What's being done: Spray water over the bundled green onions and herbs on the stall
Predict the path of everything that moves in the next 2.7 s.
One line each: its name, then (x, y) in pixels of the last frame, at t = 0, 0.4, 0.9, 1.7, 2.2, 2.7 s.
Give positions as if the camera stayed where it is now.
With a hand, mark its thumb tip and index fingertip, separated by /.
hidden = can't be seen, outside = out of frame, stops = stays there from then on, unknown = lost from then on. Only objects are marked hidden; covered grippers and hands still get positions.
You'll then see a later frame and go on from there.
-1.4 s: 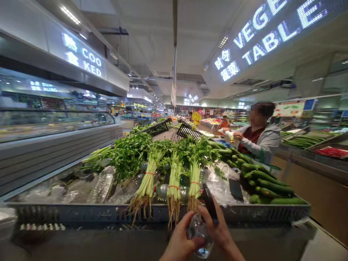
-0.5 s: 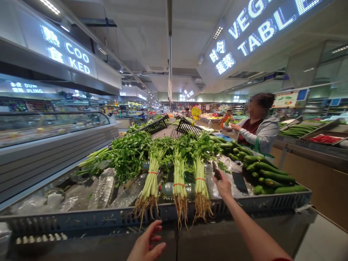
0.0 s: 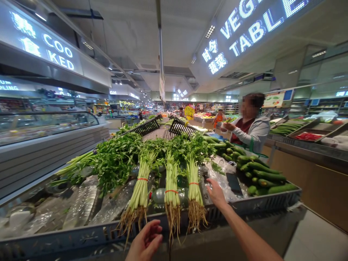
clear spray bottle with black nozzle: (206, 183) (211, 185) hidden hidden (204, 183) (211, 204)
left hand: (161, 236)/(161, 225) (164, 219)/(160, 235) (141, 191)/(151, 234) (146, 192)/(152, 233) (155, 231)/(153, 250) (171, 208)/(169, 218)
right hand: (209, 186)/(207, 181) (197, 213)/(195, 243) (218, 178)/(214, 214) (201, 185)/(197, 221) (205, 181)/(208, 178) (209, 183)/(210, 184)

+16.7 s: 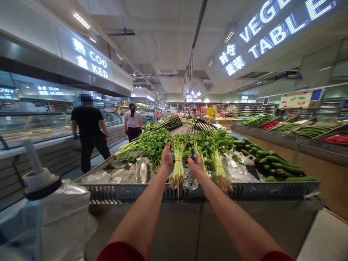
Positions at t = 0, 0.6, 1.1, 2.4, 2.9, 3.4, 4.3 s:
clear spray bottle with black nozzle: (191, 173) (192, 175) (191, 174) (187, 174) (185, 169) (184, 164) (185, 179)
left hand: (167, 145)/(171, 143) (167, 143)/(171, 141) (167, 143)/(170, 141) (168, 151)/(171, 148) (182, 159)/(179, 154) (188, 176)/(185, 161) (189, 189)/(185, 168)

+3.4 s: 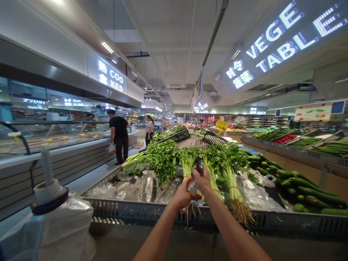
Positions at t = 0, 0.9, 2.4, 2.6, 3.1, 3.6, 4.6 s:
clear spray bottle with black nozzle: (196, 183) (198, 202) (203, 217) (202, 213) (196, 195) (200, 197) (245, 216)
left hand: (201, 199)/(197, 179) (203, 216)/(197, 189) (208, 236)/(205, 208) (207, 233)/(203, 203) (200, 208)/(196, 187) (205, 211)/(200, 188) (256, 232)/(243, 206)
right hand: (195, 170)/(195, 168) (194, 180)/(194, 178) (198, 191)/(198, 190) (197, 188)/(198, 186) (192, 176)/(192, 176) (196, 177)/(197, 176) (236, 188)/(235, 190)

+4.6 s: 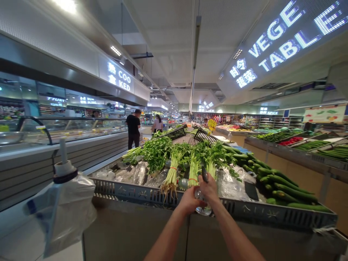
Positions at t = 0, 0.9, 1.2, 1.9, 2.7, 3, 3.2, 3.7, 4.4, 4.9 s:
clear spray bottle with black nozzle: (203, 196) (201, 185) (199, 183) (202, 179) (202, 178) (202, 177) (203, 180) (212, 187) (215, 184) (213, 184)
left hand: (207, 207)/(204, 190) (204, 197)/(203, 178) (201, 194)/(201, 177) (206, 189)/(202, 175) (208, 191)/(202, 174) (207, 189)/(202, 173) (208, 192)/(204, 176) (216, 198)/(211, 179) (221, 197)/(214, 177) (219, 195)/(213, 176)
right hand: (200, 175)/(201, 177) (200, 166)/(202, 168) (198, 165)/(200, 168) (200, 163)/(202, 163) (201, 166)/(202, 164) (200, 166)/(201, 163) (202, 167)/(204, 165) (211, 171)/(213, 169) (214, 168)/(216, 167) (211, 168)/(213, 166)

